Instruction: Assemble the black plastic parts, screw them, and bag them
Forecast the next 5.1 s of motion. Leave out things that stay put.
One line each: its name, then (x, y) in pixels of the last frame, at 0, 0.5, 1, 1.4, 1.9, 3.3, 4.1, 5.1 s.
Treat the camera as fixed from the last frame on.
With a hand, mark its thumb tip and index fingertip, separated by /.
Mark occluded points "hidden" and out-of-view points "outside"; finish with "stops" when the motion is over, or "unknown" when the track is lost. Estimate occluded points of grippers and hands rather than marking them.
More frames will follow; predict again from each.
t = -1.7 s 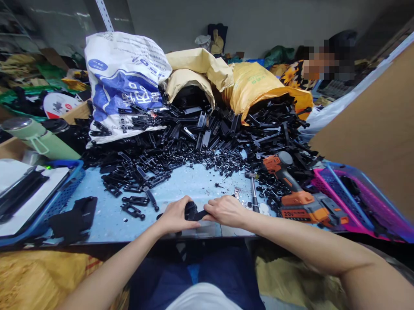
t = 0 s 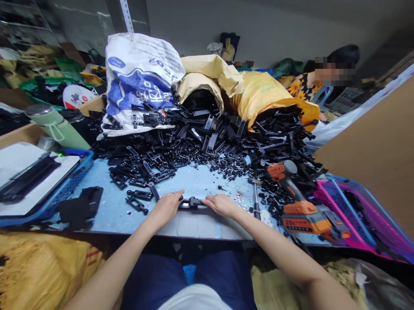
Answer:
small hammer with black grip: (256, 200) (256, 200) (255, 199) (263, 197) (262, 182) (249, 202) stops
black plastic hinged assembly: (193, 203) (193, 204) (195, 203) (196, 202) (195, 202) (191, 217) (209, 217) (187, 218)
left hand: (180, 200)/(186, 192) (184, 202)/(188, 191) (222, 225)/(214, 202) (238, 232)/(224, 203) (240, 236)/(224, 202) (195, 223)/(192, 207) (222, 182)/(222, 187) (169, 215)/(172, 215)
right hand: (204, 202)/(209, 206) (204, 201)/(208, 205) (252, 206)/(257, 199) (267, 204)/(271, 197) (254, 212)/(246, 222) (206, 218)/(210, 212) (247, 216)/(246, 217) (204, 210)/(203, 210)

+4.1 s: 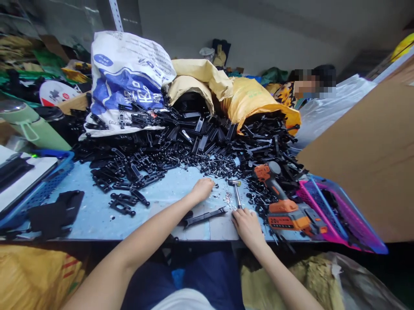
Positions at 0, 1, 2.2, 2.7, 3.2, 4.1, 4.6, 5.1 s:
black plastic hinged assembly: (197, 219) (175, 220) (177, 223) (173, 223) (187, 218) (181, 181) (175, 178) (175, 178)
wide black plastic hinge plate: hidden hidden hidden hidden hidden (191, 142) (189, 172) (201, 215)
short black plastic link: hidden hidden hidden hidden hidden hidden (144, 154) (158, 200)
left hand: (211, 183)/(211, 188) (156, 218)/(159, 218) (164, 227)/(170, 218) (154, 231)/(159, 222) (180, 219)/(176, 215) (178, 173)/(177, 165) (148, 155)/(147, 154) (163, 200)/(159, 204)
right hand: (236, 216)/(234, 217) (192, 212)/(191, 211) (187, 223)/(181, 214) (196, 228)/(188, 215) (199, 223)/(205, 214) (190, 144)/(193, 147) (188, 181)/(189, 169) (204, 221)/(202, 208)

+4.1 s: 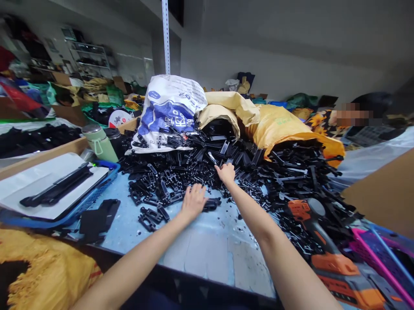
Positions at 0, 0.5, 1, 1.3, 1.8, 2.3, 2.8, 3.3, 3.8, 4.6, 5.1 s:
wide black plastic hinge plate: (219, 164) (216, 195) (227, 248) (205, 238) (212, 227) (211, 225) (214, 242) (210, 238) (210, 243) (209, 239) (190, 247)
short black plastic link: hidden (176, 171) (186, 222) (194, 224) (200, 225) (201, 220) (197, 230) hidden hidden hidden hidden
long black plastic arm: hidden hidden hidden hidden hidden hidden hidden hidden hidden (267, 177) (224, 245)
left hand: (205, 194)/(204, 186) (179, 173)/(179, 171) (191, 223)/(186, 225) (196, 227)/(193, 224) (199, 231)/(203, 218) (200, 226)/(203, 212) (198, 230)/(201, 218) (197, 238)/(208, 230) (200, 244)/(208, 232) (208, 233)/(206, 215) (215, 226)/(217, 228)
right hand: (218, 165)/(220, 168) (214, 205)/(216, 192) (231, 256)/(229, 240) (207, 244)/(204, 228) (214, 232)/(207, 216) (213, 236)/(210, 215) (220, 214)/(216, 203) (262, 176)/(261, 176) (263, 176)/(259, 168) (260, 178)/(263, 173) (223, 252)/(223, 247)

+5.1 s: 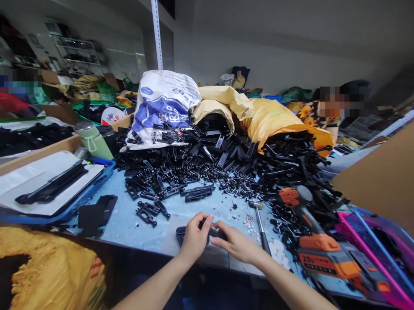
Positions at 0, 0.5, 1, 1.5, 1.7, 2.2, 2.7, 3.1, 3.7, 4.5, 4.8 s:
wide black plastic hinge plate: (183, 233) (199, 229) (198, 232) (213, 232) (213, 232) (204, 231) (205, 232) (207, 234) (222, 280) (194, 203) (196, 202)
long black plastic arm: (217, 232) (221, 242) (215, 242) (223, 244) (234, 244) (234, 244) (225, 244) (231, 243) hidden hidden hidden
left hand: (208, 215)/(211, 218) (215, 240)/(214, 228) (216, 250)/(210, 233) (242, 205)/(242, 204) (230, 201)/(231, 201) (190, 221)/(188, 223) (189, 230)/(196, 223) (194, 239)/(202, 227) (211, 260)/(219, 280) (190, 181)/(188, 179) (182, 168)/(177, 169)
right hand: (216, 238)/(217, 235) (221, 248)/(225, 242) (221, 246)/(225, 241) (232, 240)/(234, 237) (246, 204)/(246, 202) (232, 212)/(231, 212) (224, 233)/(220, 233) (224, 244)/(220, 235) (248, 259)/(234, 273) (181, 159)/(179, 155) (195, 164)/(196, 160)

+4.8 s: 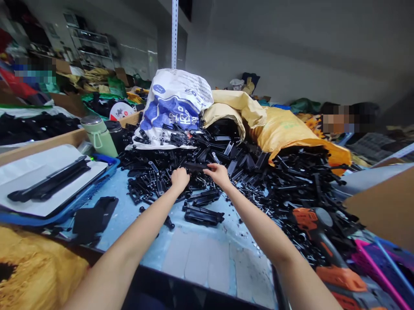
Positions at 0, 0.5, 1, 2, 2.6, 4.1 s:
wide black plastic hinge plate: (197, 168) (212, 254) (215, 248) (214, 256) (202, 251) (205, 254)
short black plastic link: hidden (194, 197) (199, 236) (200, 248) hidden hidden
long black plastic arm: hidden hidden hidden hidden (265, 209) (244, 271)
left hand: (189, 174)/(183, 174) (199, 201)/(196, 193) (199, 240)/(201, 225) (201, 248)/(206, 229) (210, 255)/(216, 244) (237, 270)/(231, 248)
right hand: (204, 171)/(205, 167) (218, 267)/(214, 241) (214, 237)/(208, 222) (236, 210)/(234, 201) (263, 206)/(261, 205) (248, 253)/(250, 249)

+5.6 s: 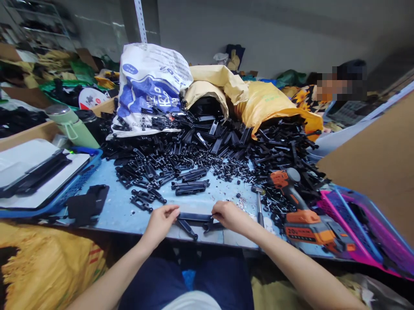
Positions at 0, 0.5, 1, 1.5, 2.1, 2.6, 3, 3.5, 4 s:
wide black plastic hinge plate: (195, 217) (195, 216) (204, 222) (196, 220) (198, 223) (200, 223) (203, 224) (208, 269) (192, 230)
long black plastic arm: (217, 226) (220, 224) (227, 225) (229, 223) (231, 234) (232, 237) (217, 234) (212, 233) (207, 232)
left hand: (180, 210)/(180, 207) (177, 212)/(179, 210) (212, 233)/(210, 217) (187, 226)/(186, 230) unknown
right hand: (215, 216)/(213, 218) (216, 229)/(211, 216) (217, 233)/(211, 218) (179, 222)/(173, 211) (181, 220)/(175, 209) (180, 221)/(175, 212) (208, 238)/(213, 220) (241, 259)/(228, 274) (195, 247)/(201, 220)

